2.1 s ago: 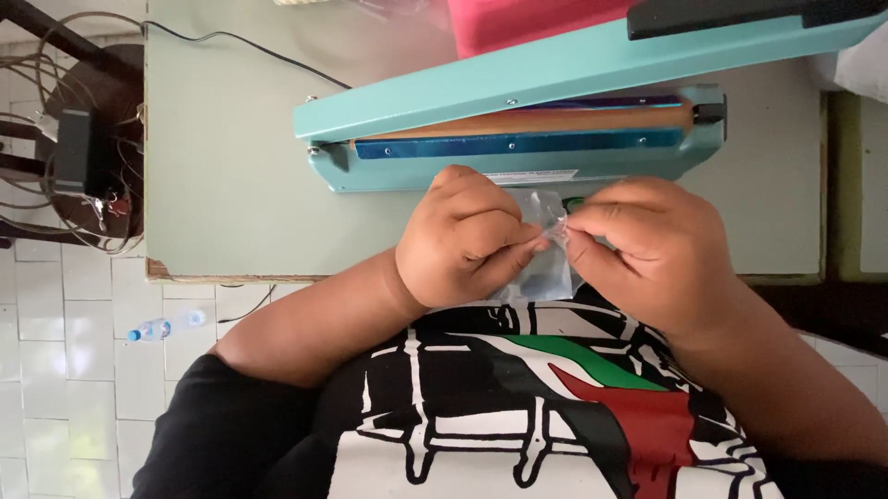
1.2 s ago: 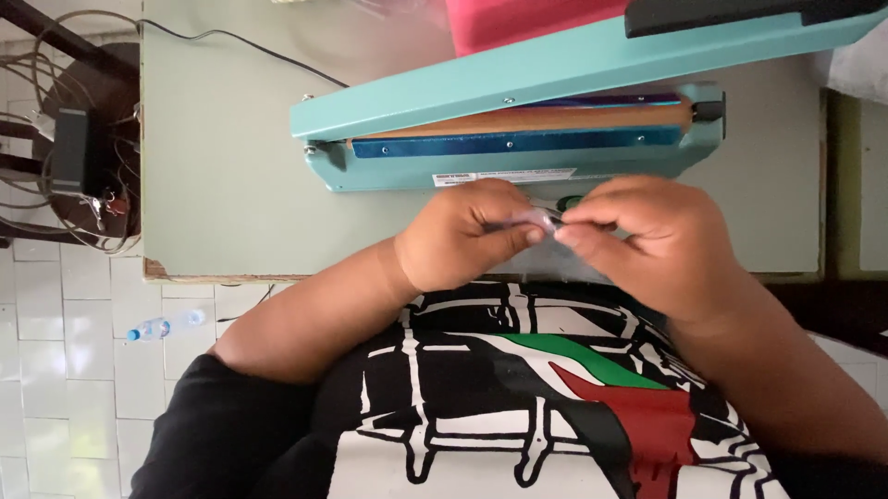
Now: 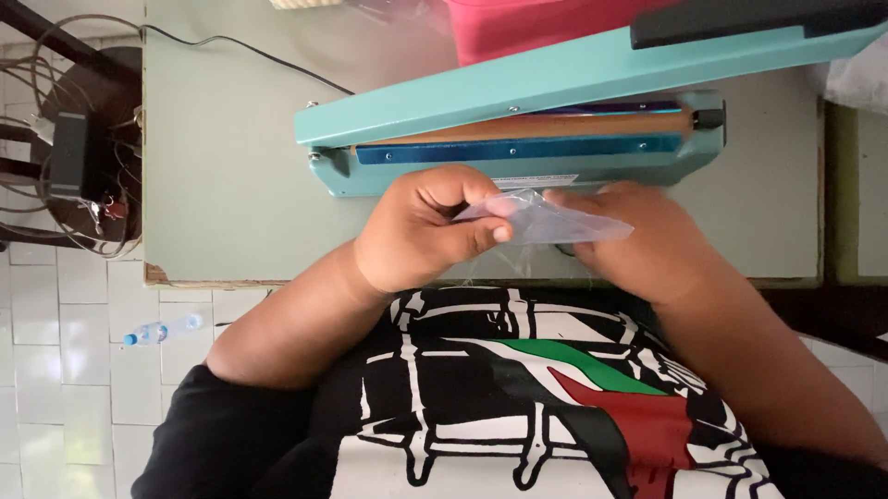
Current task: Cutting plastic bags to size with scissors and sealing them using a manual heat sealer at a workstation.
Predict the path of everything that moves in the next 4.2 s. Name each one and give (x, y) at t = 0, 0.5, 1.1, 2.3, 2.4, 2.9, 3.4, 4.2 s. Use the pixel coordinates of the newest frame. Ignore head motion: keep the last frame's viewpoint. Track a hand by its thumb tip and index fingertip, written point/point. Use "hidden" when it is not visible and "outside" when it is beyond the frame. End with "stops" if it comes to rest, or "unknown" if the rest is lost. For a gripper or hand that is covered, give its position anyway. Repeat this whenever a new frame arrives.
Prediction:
small clear plastic bag: (548, 222) (527, 230) (539, 269) (539, 276) (543, 280) (533, 282) (532, 273) (529, 269)
green-handled scissors: (566, 236) (665, 243) (677, 310) (656, 295) (642, 293) (605, 286) stops
left hand: (511, 230)/(506, 213) (481, 237)/(482, 230) (503, 271)/(506, 260) (512, 281)/(517, 265) (518, 281)/(526, 273) (516, 274)/(521, 267) (509, 266)/(517, 259) (506, 262)/(513, 257)
right hand: (579, 234)/(569, 218) (695, 299)/(705, 236) (779, 383)/(648, 323) (749, 362)/(633, 292) (724, 362)/(623, 314) (684, 346)/(605, 317) (691, 349)/(601, 308) (690, 349)/(596, 313)

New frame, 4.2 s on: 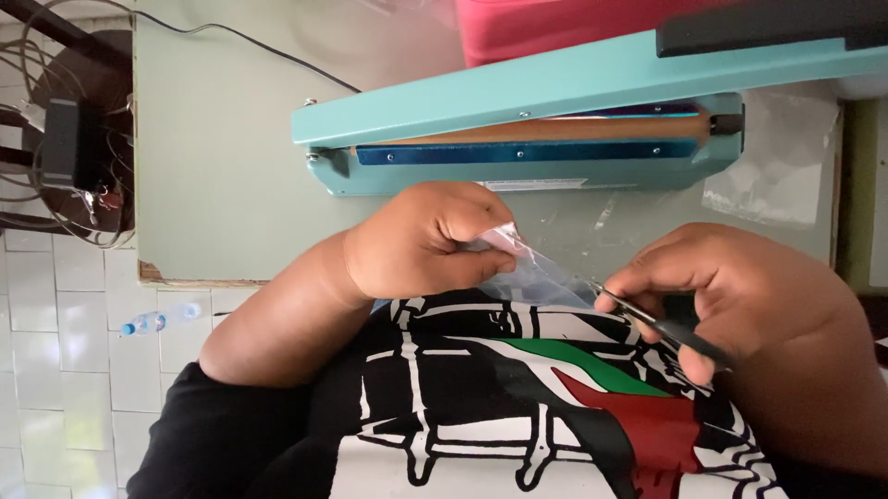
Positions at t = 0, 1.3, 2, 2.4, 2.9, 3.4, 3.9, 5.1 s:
small clear plastic bag: (536, 273) (554, 226) (557, 259) (561, 265) (558, 292) (553, 246) (551, 227) hidden
small clear plastic bag: (770, 169) (770, 169) (821, 148) (848, 165) (722, 255) (677, 156) (581, 184) hidden
green-handled scissors: (619, 301) (619, 240) (632, 234) stops
left hand: (511, 265)/(520, 260) (485, 186)/(519, 196) (505, 216)/(523, 246) (510, 219)/(521, 249) (509, 259)/(530, 269) (522, 187)/(560, 204) (533, 258)/(558, 172) (545, 252)/(562, 232)
right hand: (703, 362)/(602, 316) (638, 266)/(625, 238) (703, 227)/(744, 164) (851, 189)/(845, 187) (713, 281)/(698, 230) (737, 267)/(742, 242) (577, 269)/(555, 268) unknown

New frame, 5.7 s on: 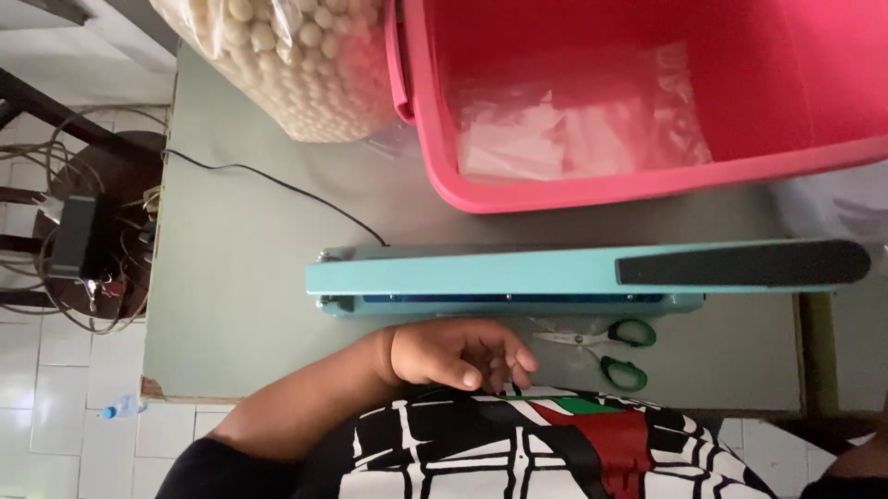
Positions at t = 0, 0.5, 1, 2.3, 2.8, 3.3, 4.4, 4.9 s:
left hand: (473, 390)/(528, 371) (466, 385)/(528, 368) (452, 424)/(498, 408) (474, 403)/(521, 385) (474, 405)/(519, 390) (474, 405)/(519, 388) (479, 405)/(524, 391) (483, 402)/(523, 384)

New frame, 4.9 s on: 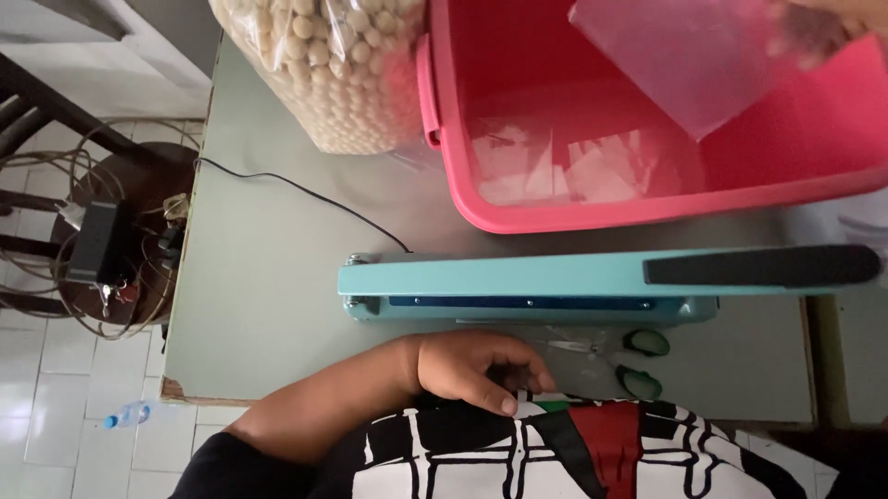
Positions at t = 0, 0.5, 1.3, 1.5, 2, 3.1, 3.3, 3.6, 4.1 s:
clear plastic bag: hidden hidden (630, 355) (631, 378) (600, 348) (591, 351) stops
left hand: (510, 410)/(546, 394) (508, 406)/(558, 355) (551, 361)/(592, 341) (525, 364)/(603, 368) (571, 335)/(597, 350) (564, 332)/(600, 354) stops

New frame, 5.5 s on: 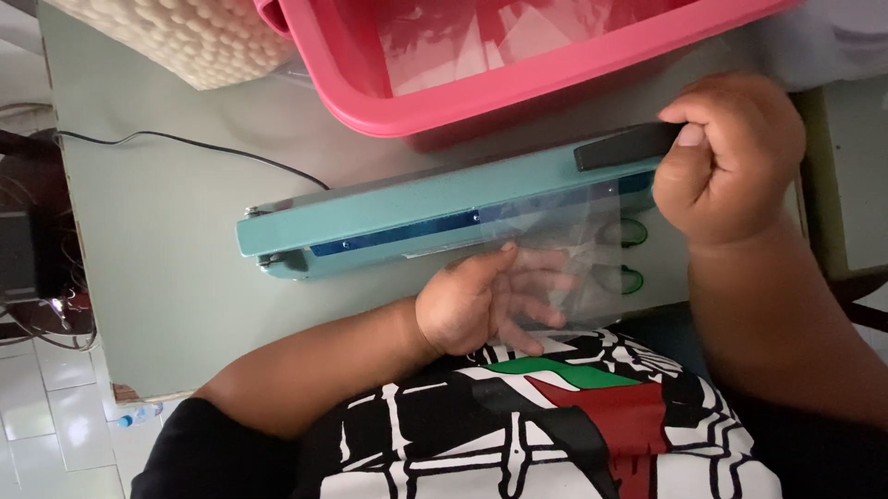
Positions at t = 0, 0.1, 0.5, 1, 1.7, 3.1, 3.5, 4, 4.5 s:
left hand: (514, 244)/(566, 262) (514, 244)/(566, 262) (517, 247)/(568, 262) (515, 246)/(565, 262) (517, 263)/(564, 263) (520, 252)/(567, 264) (517, 248)/(565, 259) (519, 251)/(559, 243) (510, 238)/(556, 236)
right hand: (696, 120)/(671, 114) (693, 119)/(670, 112) (697, 119)/(672, 115) (695, 118)/(671, 115) (692, 118)/(668, 113) (727, 142)/(727, 146) (609, 195)/(613, 227) (631, 207)/(633, 221) (607, 184)/(625, 201)

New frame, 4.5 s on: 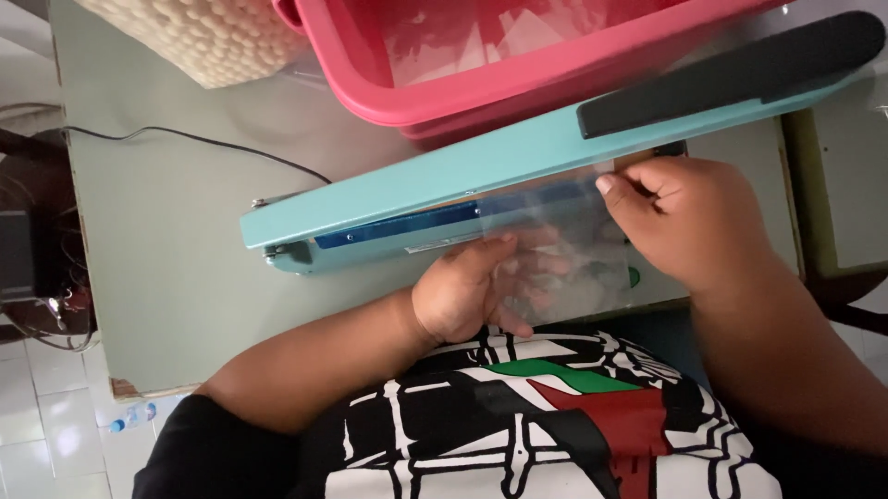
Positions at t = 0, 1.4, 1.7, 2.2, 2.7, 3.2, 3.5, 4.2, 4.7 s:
right hand: (610, 183)/(627, 201) (694, 171)/(749, 95) (698, 155)/(713, 113) (679, 143)/(684, 129) (679, 156)/(654, 117) (671, 154)/(653, 117) (670, 154)/(651, 118) (672, 152)/(652, 119) (666, 156)/(649, 121)

